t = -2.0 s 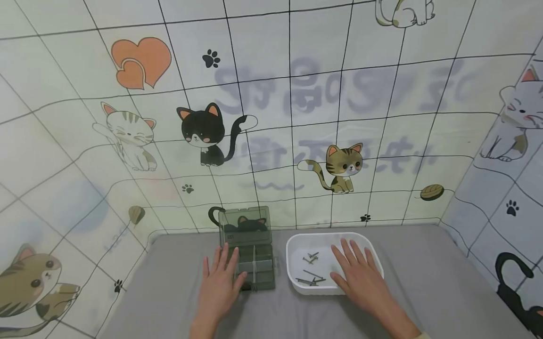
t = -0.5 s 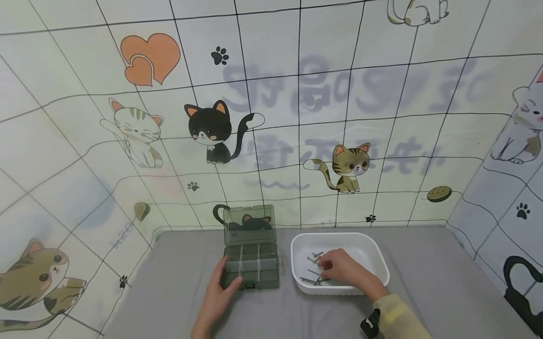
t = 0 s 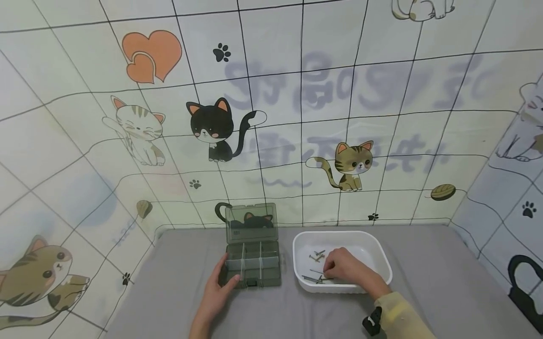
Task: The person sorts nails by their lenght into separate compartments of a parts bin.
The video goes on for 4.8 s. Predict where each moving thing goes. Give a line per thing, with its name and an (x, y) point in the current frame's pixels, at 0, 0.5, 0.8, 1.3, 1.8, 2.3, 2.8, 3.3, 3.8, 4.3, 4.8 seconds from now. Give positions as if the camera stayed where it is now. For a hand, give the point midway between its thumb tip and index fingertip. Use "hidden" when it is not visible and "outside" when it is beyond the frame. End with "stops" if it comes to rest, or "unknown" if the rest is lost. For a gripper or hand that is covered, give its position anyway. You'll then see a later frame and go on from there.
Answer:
long metal nail: (318, 272) (319, 273) (319, 269) (316, 259) (300, 259) (283, 258) (274, 255) (269, 258) hidden hidden hidden
right hand: (327, 277) (328, 276) (328, 273) (322, 263) (308, 261) (291, 260) (282, 259) (277, 259) (286, 255) (303, 253) (316, 259)

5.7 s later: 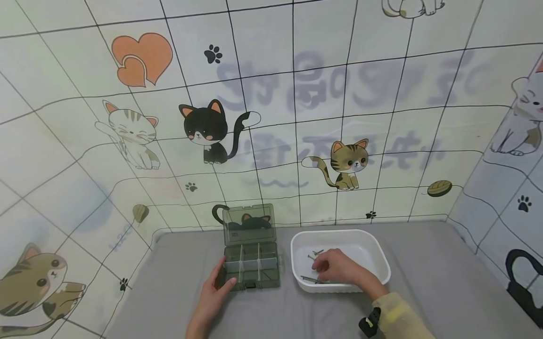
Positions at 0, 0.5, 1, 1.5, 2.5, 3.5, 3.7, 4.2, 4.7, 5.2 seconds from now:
long metal nail: (309, 279) (310, 274) (311, 273) (312, 269) (309, 262) (294, 259) (289, 257) (280, 260) (271, 260) (268, 263)
right hand: (319, 277) (317, 280) (318, 279) (319, 274) (317, 265) (302, 261) (298, 261) (288, 261) (279, 264) (274, 263)

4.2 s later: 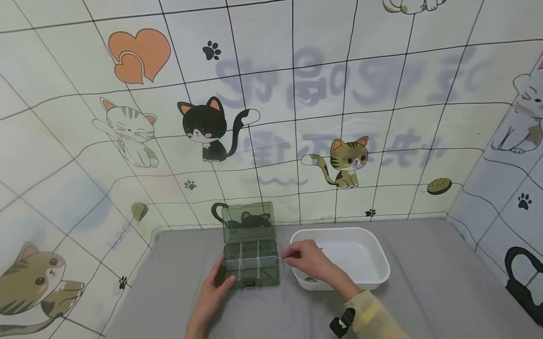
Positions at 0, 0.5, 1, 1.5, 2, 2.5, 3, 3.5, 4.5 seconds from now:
long metal nail: (280, 258) (270, 258) (268, 262) hidden hidden hidden hidden hidden hidden
right hand: (288, 260) (278, 263) (273, 261) (281, 262) (300, 263) (314, 270) (314, 278) (316, 280) (316, 273)

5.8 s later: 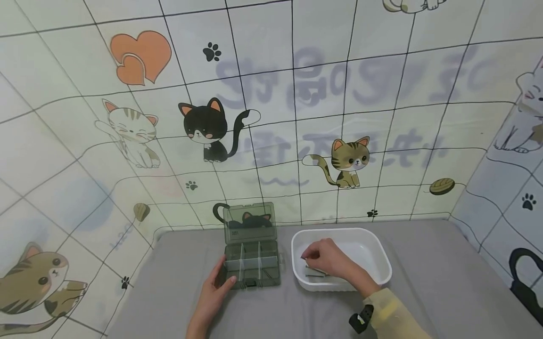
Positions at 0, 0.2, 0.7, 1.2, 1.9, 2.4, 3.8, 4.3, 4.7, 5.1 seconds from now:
long metal nail: (305, 260) (303, 259) (290, 256) (281, 256) (263, 260) (264, 262) hidden hidden hidden hidden
right hand: (308, 261) (307, 260) (295, 259) (283, 259) (267, 262) (266, 262) (303, 261) (316, 271) (316, 276) (317, 279)

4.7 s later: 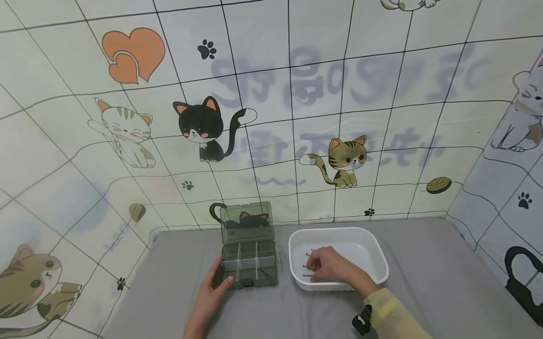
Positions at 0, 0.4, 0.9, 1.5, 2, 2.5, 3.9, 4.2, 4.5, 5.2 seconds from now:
long metal nail: (311, 275) (311, 276) (311, 274) (310, 272) (308, 266) (306, 264) (294, 261) (292, 262) (290, 263) (275, 262)
right hand: (313, 276) (314, 278) (314, 276) (315, 276) (313, 271) (311, 267) (300, 265) (299, 265) (295, 266) (282, 265)

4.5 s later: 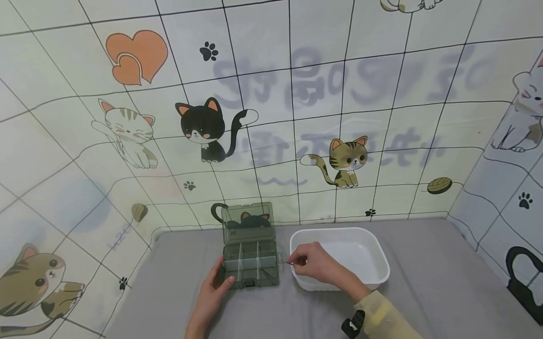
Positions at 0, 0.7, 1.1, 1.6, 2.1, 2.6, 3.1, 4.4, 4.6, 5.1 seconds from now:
long metal nail: (291, 263) (276, 262) (271, 261) (268, 262) (267, 273) stops
right hand: (296, 266) (283, 265) (274, 263) (271, 261) (275, 262) (291, 258) (306, 261) (318, 270) stops

